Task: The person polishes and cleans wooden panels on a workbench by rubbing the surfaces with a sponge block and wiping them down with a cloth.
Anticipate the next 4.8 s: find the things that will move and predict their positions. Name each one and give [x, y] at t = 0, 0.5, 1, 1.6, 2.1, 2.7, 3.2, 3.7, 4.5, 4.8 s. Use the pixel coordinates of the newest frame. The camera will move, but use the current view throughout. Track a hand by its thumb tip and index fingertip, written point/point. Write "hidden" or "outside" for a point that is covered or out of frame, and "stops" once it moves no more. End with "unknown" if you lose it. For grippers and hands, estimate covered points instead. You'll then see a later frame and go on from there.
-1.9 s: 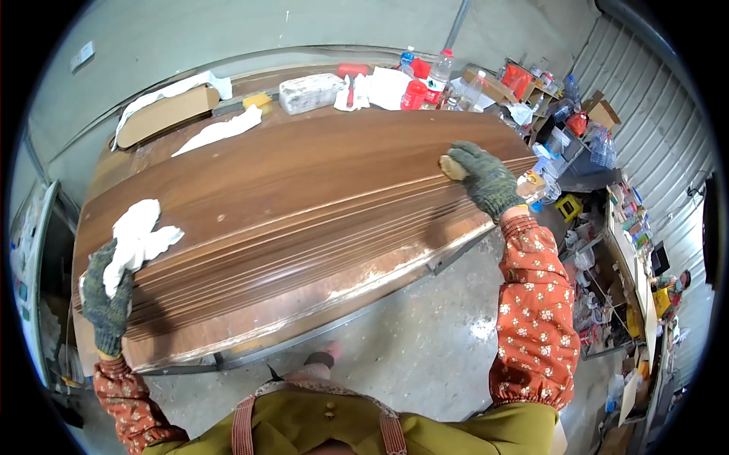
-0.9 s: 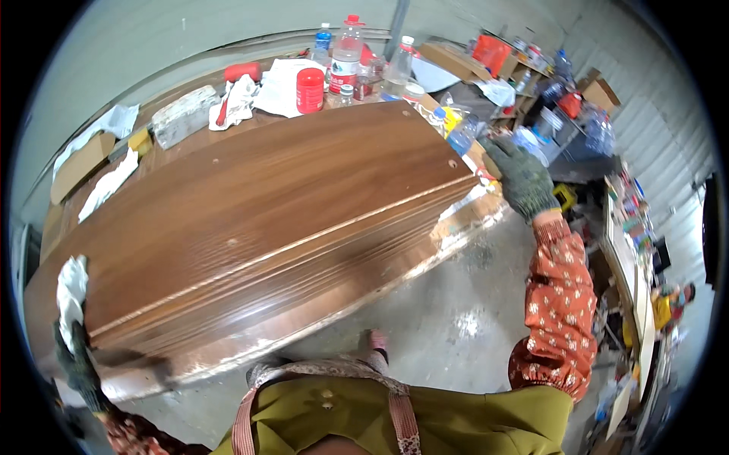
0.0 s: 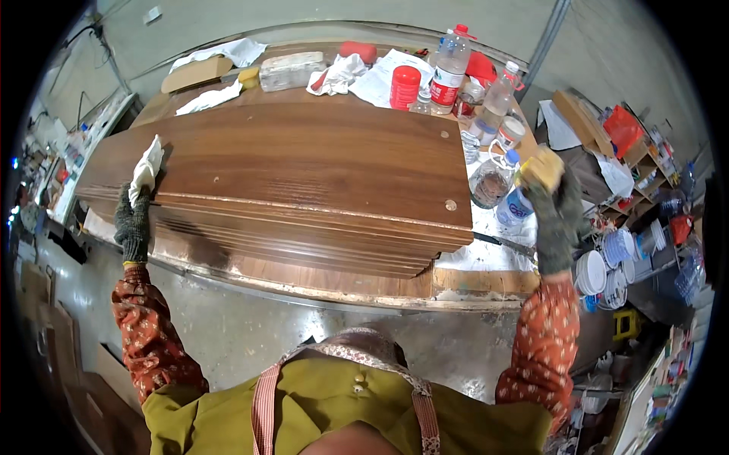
white wiping cloth: [146, 168] [463, 237] [356, 260] [173, 330] [183, 365] [324, 353] [198, 454] [113, 415] [54, 276] [75, 214]
yellow sponge block: [541, 171] [396, 80] [396, 83] [264, 227] [328, 323] [373, 235] [158, 313] [65, 253] [143, 113] [197, 88]
long brown wooden panel: [268, 157] [268, 157] [237, 159] [185, 202] [189, 189] [171, 196] [129, 252] [101, 239] [130, 201] [135, 163]
left hand: [143, 191]/[137, 184] [441, 303]/[462, 261] [344, 258]/[337, 230] [152, 288]/[156, 270] [173, 336]/[173, 316] [298, 352]/[259, 326] [175, 452]/[179, 437] [90, 419]/[98, 406] [46, 273]/[50, 276] [70, 206]/[73, 204]
right hand: [535, 179]/[548, 158] [389, 90]/[397, 77] [391, 89]/[396, 77] [260, 253]/[265, 205] [334, 330]/[309, 287] [370, 266]/[375, 192] [165, 342]/[146, 274] [68, 267]/[60, 230] [137, 118]/[147, 106] [188, 92]/[207, 80]

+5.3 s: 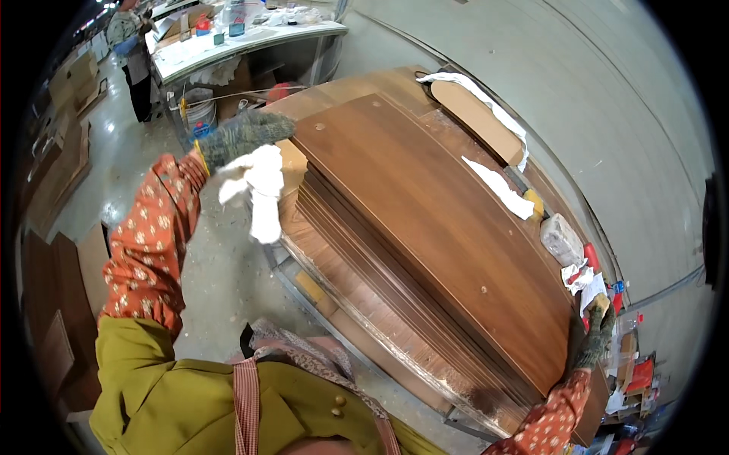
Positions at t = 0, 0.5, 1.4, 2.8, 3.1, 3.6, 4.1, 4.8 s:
white wiping cloth: [259, 185] [390, 116] [378, 116] [517, 223] [503, 205] [564, 273] [594, 410] [527, 344]
yellow sponge block: [597, 306] [483, 312] [469, 283] [553, 390] [590, 449] [595, 446] [601, 442] [604, 426]
long brown wooden panel: [461, 239] [468, 245] [464, 250] [520, 321] [536, 337] [523, 327] [499, 297] [499, 297]
left hand: [271, 142]/[283, 130] [385, 121]/[390, 108] [365, 114]/[382, 107] [496, 235]/[512, 224] [493, 210]/[505, 199] [555, 286]/[561, 272] [585, 429]/[595, 421] [508, 364]/[532, 356]
right hand: [600, 309]/[606, 301] [474, 332]/[515, 300] [460, 293]/[502, 284] [553, 401]/[580, 391] [588, 440]/[591, 442] [589, 441]/[599, 439] [598, 441]/[605, 438] [609, 425]/[613, 415]

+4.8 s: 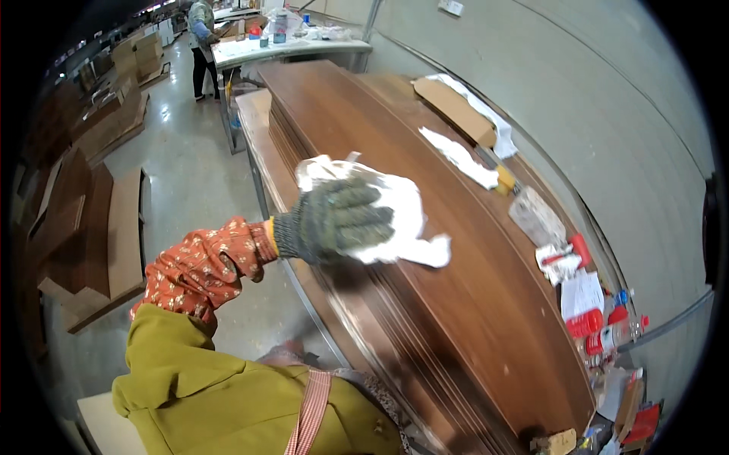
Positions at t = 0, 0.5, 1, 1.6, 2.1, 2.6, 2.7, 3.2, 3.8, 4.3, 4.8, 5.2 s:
white wiping cloth: [385, 213] [249, 53] [358, 170] [289, 73] [316, 78] [495, 216] [541, 286] [589, 421] [586, 401] [584, 411] [595, 427] [571, 407]
yellow sponge block: [557, 442] [572, 319] [549, 291] [551, 289] [540, 281] outside outside [551, 427] stops
long brown wooden panel: [444, 256] [444, 256] [444, 256] [444, 256] [418, 230] [497, 343] stops
left hand: [369, 242]/[392, 230] [257, 61]/[253, 59] [378, 193]/[375, 177] [291, 88]/[288, 75] [333, 110]/[343, 96] [463, 209]/[473, 197] [531, 277]/[538, 267] [599, 421]/[601, 408] [600, 358]/[602, 342] [610, 376]/[608, 355] [577, 419]/[582, 412] [566, 407]/[584, 399]
right hand: [566, 445]/[581, 433] [571, 328]/[580, 327] [545, 290]/[554, 284] [563, 292]/[560, 283] [553, 290]/[550, 278] outside outside [572, 452]/[595, 442] [600, 451]/[609, 442] [591, 435]/[603, 415] [596, 435]/[628, 434] [549, 448]/outside

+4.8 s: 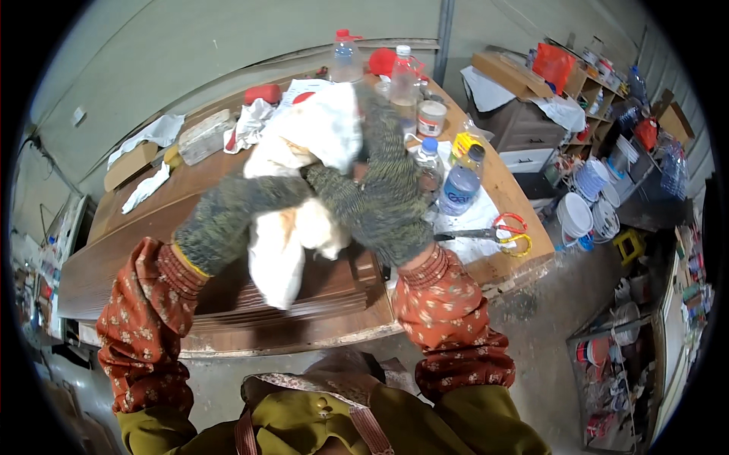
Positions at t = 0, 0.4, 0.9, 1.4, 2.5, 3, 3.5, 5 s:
white wiping cloth: [302, 176] [263, 209] [226, 185] [214, 226] [308, 187] [99, 293] [98, 302] [58, 327]
plastic bottle with blue label and dark cap: [461, 183] [461, 183] [467, 175] [278, 175] [418, 138] [442, 180] hidden hidden
left hand: [271, 208]/[282, 190] [250, 220]/[257, 189] [234, 168]/[241, 171] [189, 165]/[216, 160] [272, 124]/[293, 119] [81, 279]/[78, 269] [106, 307]/[97, 295] [64, 322]/[58, 315]
right hand: [317, 175]/[368, 95] [449, 202]/[496, 181] [443, 198]/[476, 155] [336, 192]/[275, 129] [410, 141]/[413, 110] [430, 188]/[446, 162] [397, 134]/[415, 83] [111, 250]/[108, 239]

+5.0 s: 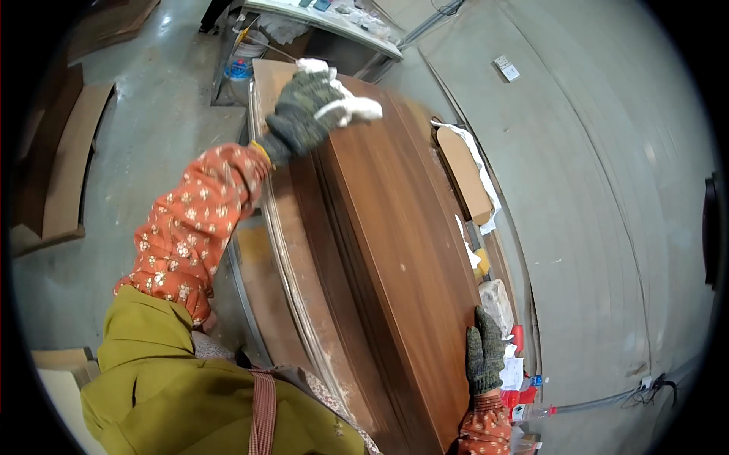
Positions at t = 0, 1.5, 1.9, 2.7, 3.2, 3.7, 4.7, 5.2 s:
white wiping cloth: [339, 97] [373, 27] [399, 149] [412, 131] [486, 296] outside outside outside
left hand: [347, 118]/[365, 103] [353, 49]/[359, 37] [378, 120]/[402, 80] [325, 89]/[327, 82] [320, 80]/[332, 79] [322, 79]/[335, 77] [489, 413]/[496, 411] [488, 423]/[495, 421]
right hand: [473, 329]/[480, 311] [433, 211]/[444, 197] [466, 200]/[483, 173] [401, 154]/[412, 142] [463, 322]/[480, 312] [472, 454]/[486, 453] [426, 440]/[455, 441] outside

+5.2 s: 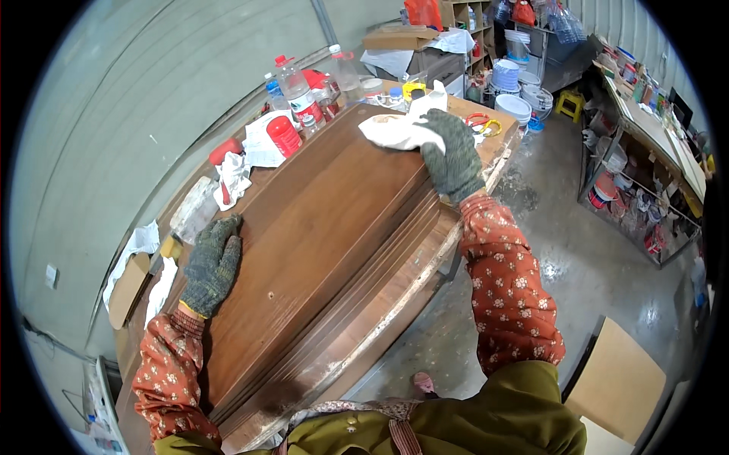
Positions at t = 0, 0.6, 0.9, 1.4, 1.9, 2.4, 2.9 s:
white wiping cloth: [404, 127] [431, 121] [474, 167] [336, 191] [301, 118] [357, 143] [465, 454]
long brown wooden panel: [296, 239] [300, 237] [309, 265] [292, 282] [275, 288] [272, 325] [264, 418]
left hand: [234, 242]/[235, 224] [235, 248]/[234, 227] [228, 264]/[231, 241] [224, 264]/[225, 239] [243, 234]/[232, 215] [438, 322]/[403, 314] outside
right hand: [423, 142]/[424, 118] [442, 130]/[453, 119] [491, 169]/[500, 155] [380, 217]/[349, 190] [323, 130]/[305, 124] [380, 169]/[352, 149] [486, 372]/[436, 400]

